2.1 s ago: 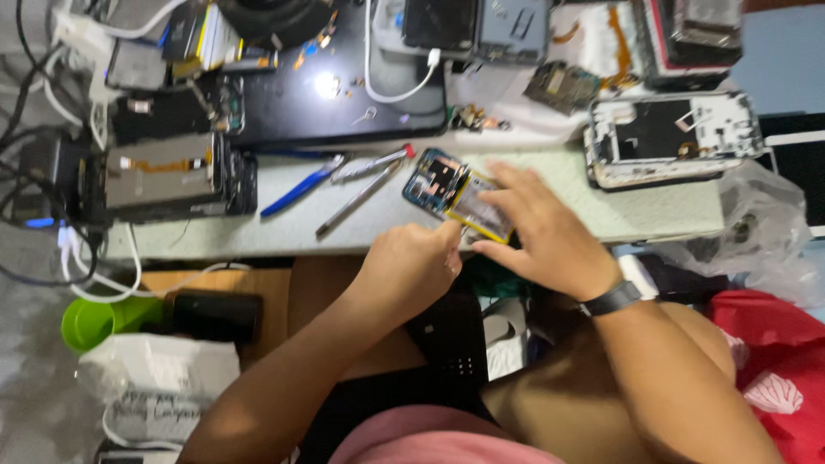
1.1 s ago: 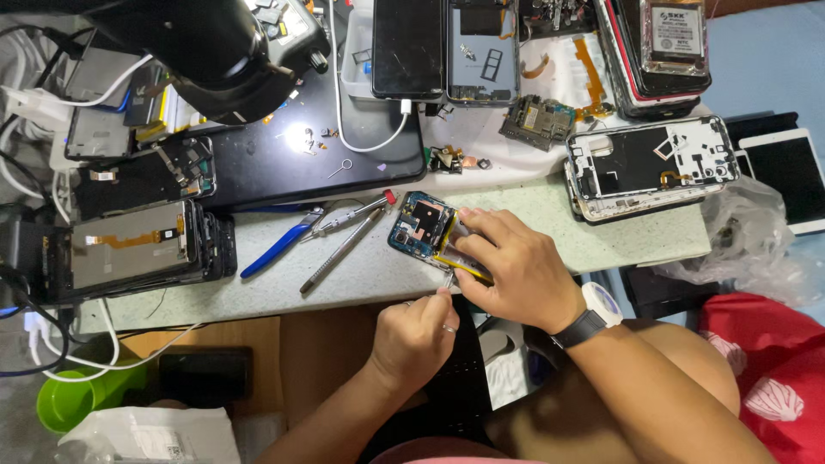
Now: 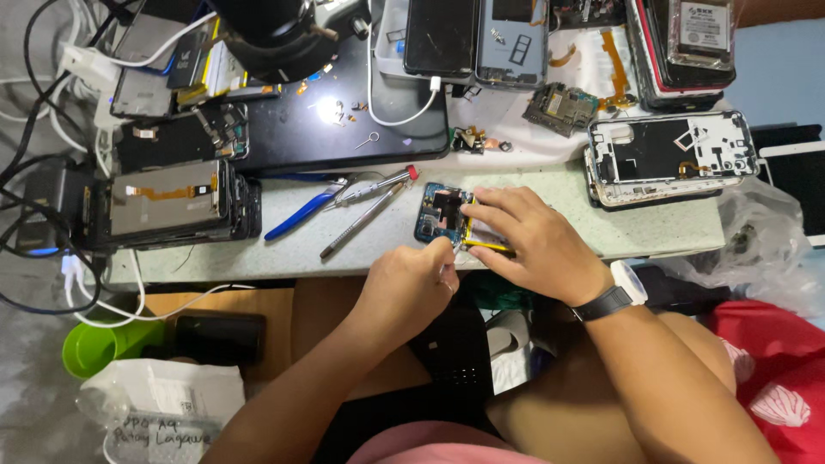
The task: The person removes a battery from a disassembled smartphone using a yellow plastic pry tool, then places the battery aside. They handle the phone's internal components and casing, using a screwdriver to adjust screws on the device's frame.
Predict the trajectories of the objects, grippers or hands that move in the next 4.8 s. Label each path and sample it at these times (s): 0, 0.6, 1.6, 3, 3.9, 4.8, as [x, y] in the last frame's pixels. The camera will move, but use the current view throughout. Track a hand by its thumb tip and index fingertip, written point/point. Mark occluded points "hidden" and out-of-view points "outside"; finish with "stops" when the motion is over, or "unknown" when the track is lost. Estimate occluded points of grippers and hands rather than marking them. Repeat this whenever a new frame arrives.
left hand: [450, 268]/[443, 264] [459, 275]/[452, 270] [468, 283]/[465, 274] [457, 268]/[452, 259] [458, 271]/[451, 258] [467, 276]/[459, 282]
right hand: [478, 252]/[469, 211] [478, 254]/[481, 228] [483, 252]/[484, 227] [492, 258]/[479, 212] [490, 261]/[479, 218] [491, 257]/[483, 210]

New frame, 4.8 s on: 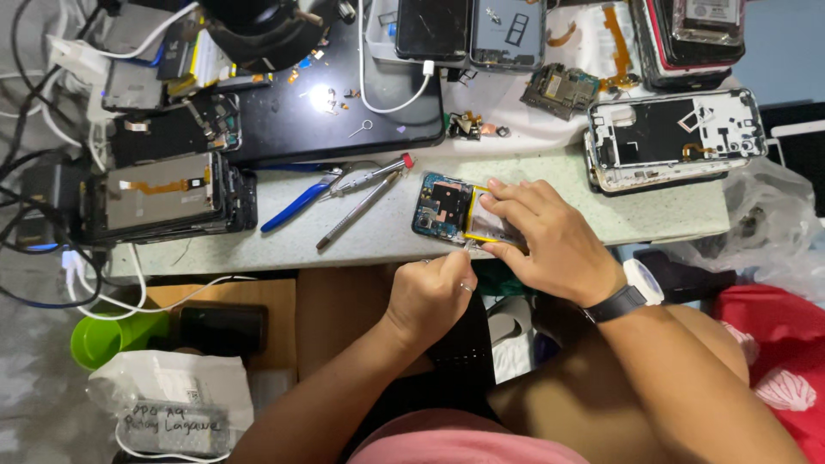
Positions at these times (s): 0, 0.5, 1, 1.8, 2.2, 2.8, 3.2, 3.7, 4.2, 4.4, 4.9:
yellow-edged phone battery: [492, 219] [493, 222] [483, 224] [473, 233] [470, 226] [465, 221] [460, 221] [460, 225] stops
opened smartphone with blue circuit board: [476, 215] [475, 219] [467, 219] [456, 227] [453, 221] stops
left hand: [469, 270]/[461, 277] [469, 270]/[468, 266] [457, 265]/[449, 259] [445, 263]/[438, 257] [448, 266]/[439, 262] [451, 275]/[446, 267] [451, 268]/[446, 265] [457, 283]/[448, 290] [457, 281]/[450, 281] [452, 289]/[447, 281] [462, 285]/[455, 276]
right hand: [494, 251]/[485, 202] [492, 251]/[486, 206] [482, 252]/[479, 204] [478, 275]/[470, 209] [467, 262]/[471, 208] [483, 262]/[470, 207] [480, 260]/[468, 214] [479, 262]/[467, 216] [479, 262]/[469, 217] [476, 264]/[469, 217] [487, 278]/[483, 217]

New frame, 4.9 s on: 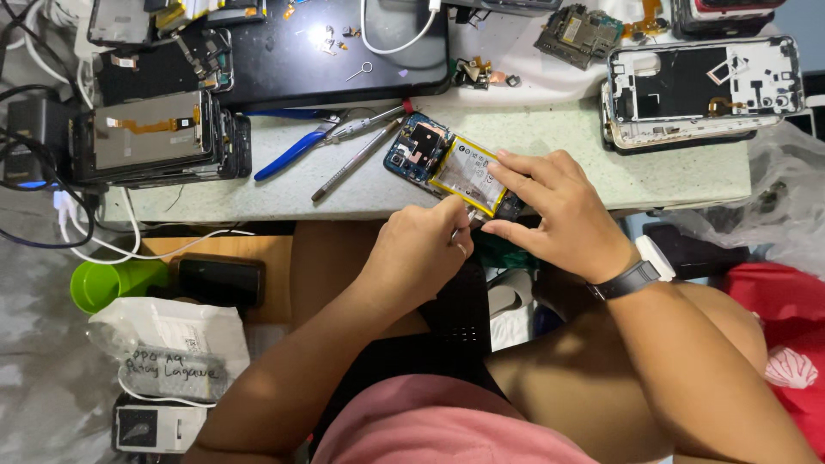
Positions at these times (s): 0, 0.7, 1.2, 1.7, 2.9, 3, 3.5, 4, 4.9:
yellow-edged phone battery: [469, 175] [474, 178] [473, 177] [472, 172] [472, 173] [472, 174] [499, 124] [500, 145] [494, 154]
opened smartphone with blue circuit board: [455, 169] [459, 170] [456, 171] [459, 167] [453, 167] [453, 168] [485, 139] [488, 151] [475, 159]
thin metal pry tool: [469, 218] [471, 224] [477, 217] [478, 218] [456, 208] [452, 205] [403, 190] [389, 193] [462, 212]
left hand: [466, 237]/[459, 227] [468, 243]/[456, 248] [466, 244]/[456, 236] [475, 231]/[464, 226] [450, 227]/[442, 225] [449, 224]/[440, 217] [406, 201]/[393, 195] [393, 210]/[382, 196] [459, 230]/[453, 221]
right hand: [492, 231]/[491, 165] [496, 220]/[497, 175] [495, 219]/[496, 173] [493, 217]/[499, 167] [494, 213]/[493, 170] [494, 213]/[490, 173] [538, 149]/[533, 148] [539, 169]/[537, 155] [524, 183]/[522, 165]

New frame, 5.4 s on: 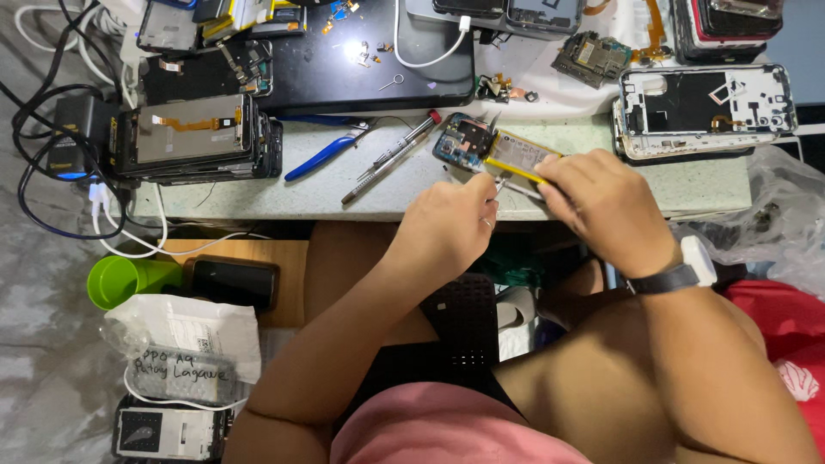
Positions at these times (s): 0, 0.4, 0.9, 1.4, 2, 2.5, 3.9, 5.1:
yellow-edged phone battery: [520, 157] [517, 160] [516, 160] [516, 155] [517, 159] [518, 165] [523, 159] [564, 74]
opened smartphone with blue circuit board: [504, 157] [502, 153] [506, 152] [503, 145] [503, 152] [504, 161] [511, 150] [518, 175]
thin metal pry tool: [496, 188] [503, 192] [504, 198] [506, 199] [508, 194] [517, 205] [518, 203] [366, 126]
left hand: [494, 204]/[484, 200] [500, 211]/[490, 207] [500, 221]/[502, 208] [497, 224]/[503, 207] [502, 214]/[501, 216] [512, 223]/[503, 222] [510, 234]/[521, 203] [379, 157]/[383, 141]
right hand: [543, 190]/[543, 170] [524, 199]/[531, 159] [530, 194]/[532, 152] [531, 188]/[534, 150] [528, 193]/[531, 155] [534, 218]/[545, 151] [548, 190]/[553, 155] [610, 91]/[583, 99]

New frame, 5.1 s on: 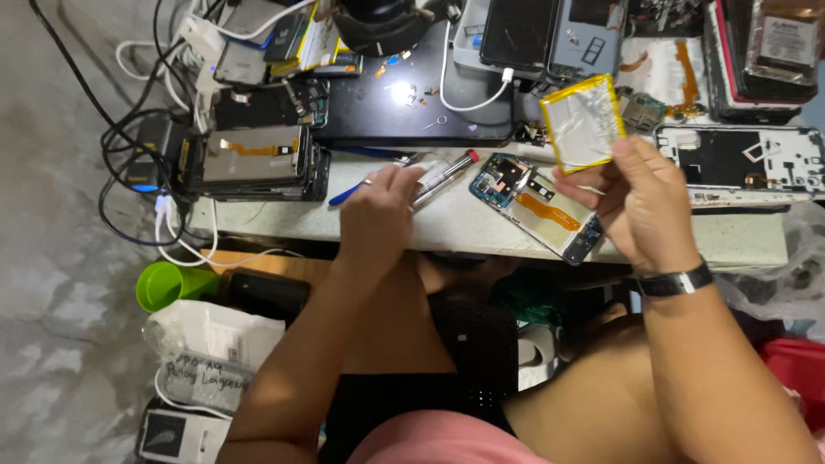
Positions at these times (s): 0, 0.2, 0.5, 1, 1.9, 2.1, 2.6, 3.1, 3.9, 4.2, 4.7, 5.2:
yellow-edged phone battery: [584, 124] [560, 127] [547, 123] [534, 121] [569, 110] [563, 105] [564, 108] [568, 122] [570, 125] [635, 102] [639, 133] [637, 107]
thin metal pry tool: [405, 162] [403, 164] hidden hidden [404, 192] stops
left hand: [415, 189]/[419, 176] [409, 185]/[413, 173] [429, 202]/[423, 185] [433, 192]/[428, 176] [576, 116]/[572, 99] [564, 107]/[561, 91] [569, 86]/[571, 88] [576, 99]/[578, 96] [594, 116]/[588, 110] [600, 133]/[604, 120] [606, 152]/[601, 142] [598, 119]/[602, 109]
right hand: [626, 140]/[601, 145] [596, 144]/[567, 144] [589, 141]/[561, 141] [553, 154]/[540, 141] [570, 139]/[578, 122] [565, 125]/[577, 122] [571, 133]/[568, 125] [571, 142]/[588, 142] [571, 147]/[586, 149] [627, 122]/[647, 119] [647, 127]/[661, 117] [663, 113]/[663, 109]

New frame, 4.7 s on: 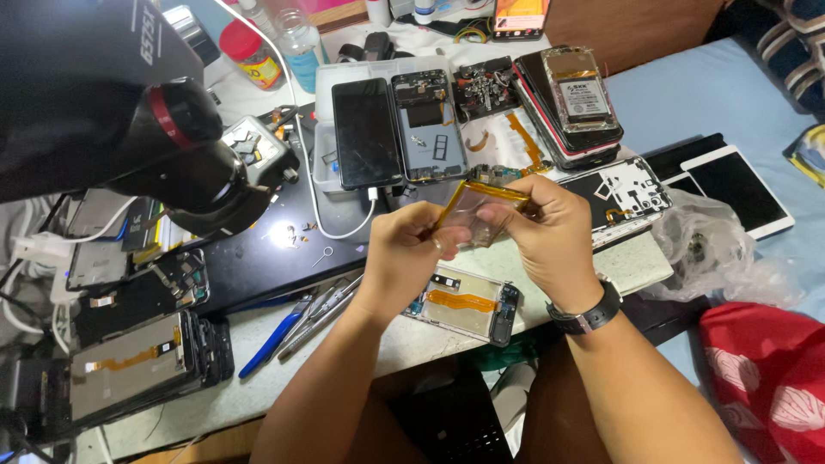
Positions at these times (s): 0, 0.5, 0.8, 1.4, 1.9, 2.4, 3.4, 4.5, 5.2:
yellow-edged phone battery: [481, 214] [470, 194] [463, 199] [469, 174] [476, 194] [486, 202] [474, 213] [469, 219] [152, 290]
left hand: [463, 236]/[455, 229] [442, 214]/[444, 201] [439, 205]/[428, 200] [437, 213]/[440, 187] [446, 204]/[450, 205] [458, 222]/[460, 219] [457, 219]/[433, 223] [454, 236]/[446, 239] [118, 341]/[110, 311]
right hand: [485, 209]/[492, 198] [492, 194]/[492, 189] [466, 209]/[472, 196] [491, 189]/[482, 171] [488, 171]/[486, 164] [496, 177]/[498, 168] [477, 209]/[481, 200] [474, 201]/[481, 199] [411, 264]/[411, 256]

